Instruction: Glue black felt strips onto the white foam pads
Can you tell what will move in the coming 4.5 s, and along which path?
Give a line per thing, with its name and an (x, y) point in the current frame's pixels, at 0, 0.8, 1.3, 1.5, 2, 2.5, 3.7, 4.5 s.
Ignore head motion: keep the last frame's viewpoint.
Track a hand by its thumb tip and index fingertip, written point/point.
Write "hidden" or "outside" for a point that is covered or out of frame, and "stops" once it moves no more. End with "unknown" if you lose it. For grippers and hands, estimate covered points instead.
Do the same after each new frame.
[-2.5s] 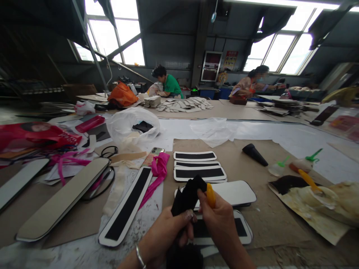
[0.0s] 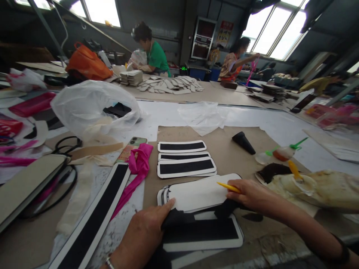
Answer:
yellow-handled glue brush: (230, 188) (195, 177) (194, 174) (192, 176) (218, 186) (229, 179) (253, 182) (267, 182)
bundle of black felt strips: (177, 222) (176, 224) (173, 219) (174, 220) (177, 223) (176, 226) (179, 225) (136, 194)
black felt strip: (227, 208) (205, 199) (203, 197) (203, 197) (215, 203) (202, 193) (205, 192) (202, 186)
left hand: (158, 219)/(174, 200) (155, 220)/(174, 198) (153, 219)/(171, 195) (155, 219)/(174, 197) (152, 217)/(174, 199) (153, 217)/(176, 200) (156, 216)/(176, 200) (153, 192)/(151, 198)
right hand: (228, 193)/(232, 200) (191, 182)/(193, 188) (189, 179)/(192, 186) (188, 180)/(189, 185) (218, 196)/(223, 198) (228, 182)/(232, 184) (247, 180)/(248, 188) (241, 169)/(244, 173)

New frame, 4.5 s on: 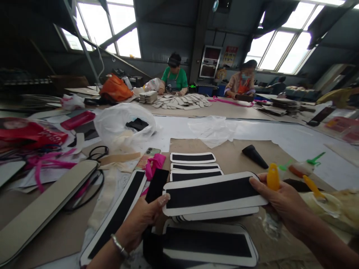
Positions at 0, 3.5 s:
yellow-handled glue brush: (273, 191) (245, 198)
bundle of black felt strips: (155, 194) (182, 226)
black felt strip: (212, 192) (214, 242)
white foam pad: (213, 196) (213, 245)
left hand: (170, 193)/(166, 200) (173, 228)/(186, 214)
right hand: (247, 178)/(252, 182) (246, 186)/(238, 197)

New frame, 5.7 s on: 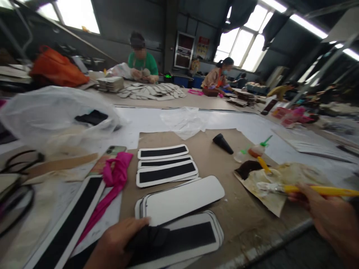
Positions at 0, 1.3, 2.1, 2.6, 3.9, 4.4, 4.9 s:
yellow-handled glue brush: hidden (218, 185) (220, 206) (234, 192) (178, 224) (203, 208) (164, 186)
bundle of black felt strips: hidden (144, 244) (149, 246) hidden outside (92, 267) (81, 262)
black felt strip: hidden hidden hidden hidden (149, 232) (193, 220) (181, 206)

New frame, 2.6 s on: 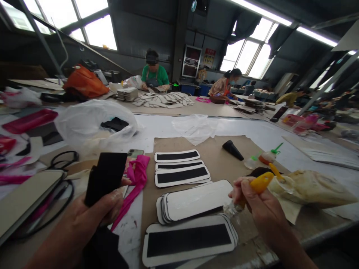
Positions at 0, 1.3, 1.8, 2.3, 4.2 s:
yellow-handled glue brush: (251, 191) (202, 217) (223, 204) (184, 186) (222, 189)
bundle of black felt strips: hidden (156, 244) (138, 242) (125, 240) (125, 240)
black felt strip: hidden (178, 221) (214, 214) (200, 204) (199, 201)
right hand: (242, 183)/(233, 190) (181, 215)/(183, 223) (207, 198)/(211, 209) (180, 196)/(187, 200) (229, 185)/(225, 188)

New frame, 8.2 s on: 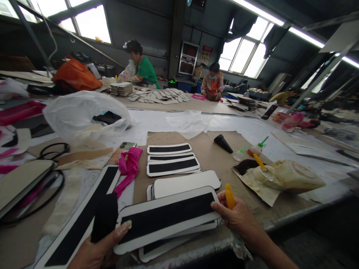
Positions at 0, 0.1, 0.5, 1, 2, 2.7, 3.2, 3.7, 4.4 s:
yellow-handled glue brush: (231, 208) (231, 208) (232, 211) (229, 208) (235, 188) (243, 177) (198, 205) (197, 213) (195, 220)
bundle of black felt strips: hidden (106, 222) (114, 221) (114, 218) (125, 196) (142, 205) (156, 211) (138, 215) (148, 228)
black felt strip: (168, 215) (169, 217) (176, 217) (176, 214) (184, 198) (202, 152) stops
white foam pad: (169, 218) (170, 220) (176, 220) (176, 217) (184, 200) (202, 153) stops
right hand: (210, 201)/(219, 204) (210, 204)/(220, 208) (215, 204)/(224, 213) (213, 199)/(219, 211) (222, 182)/(227, 195) (232, 161)/(226, 168) (182, 200)/(178, 223) (174, 209)/(174, 214) (176, 210)/(177, 228)

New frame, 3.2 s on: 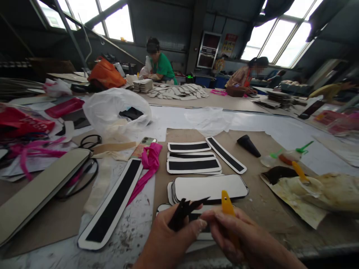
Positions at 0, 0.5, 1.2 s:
yellow-handled glue brush: (229, 217) (229, 227) (229, 235)
bundle of black felt strips: (181, 214) (163, 216) (173, 231)
left hand: (205, 220)/(201, 211) (185, 221)/(184, 231) (196, 246)/(194, 231)
right hand: (211, 208)/(205, 231) (202, 217)/(200, 220) (206, 219)/(205, 238)

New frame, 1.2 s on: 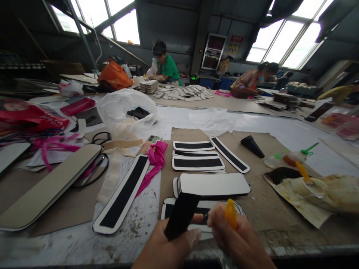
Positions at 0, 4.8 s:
yellow-handled glue brush: (231, 220) outside
right hand: (211, 206)/(210, 224) outside

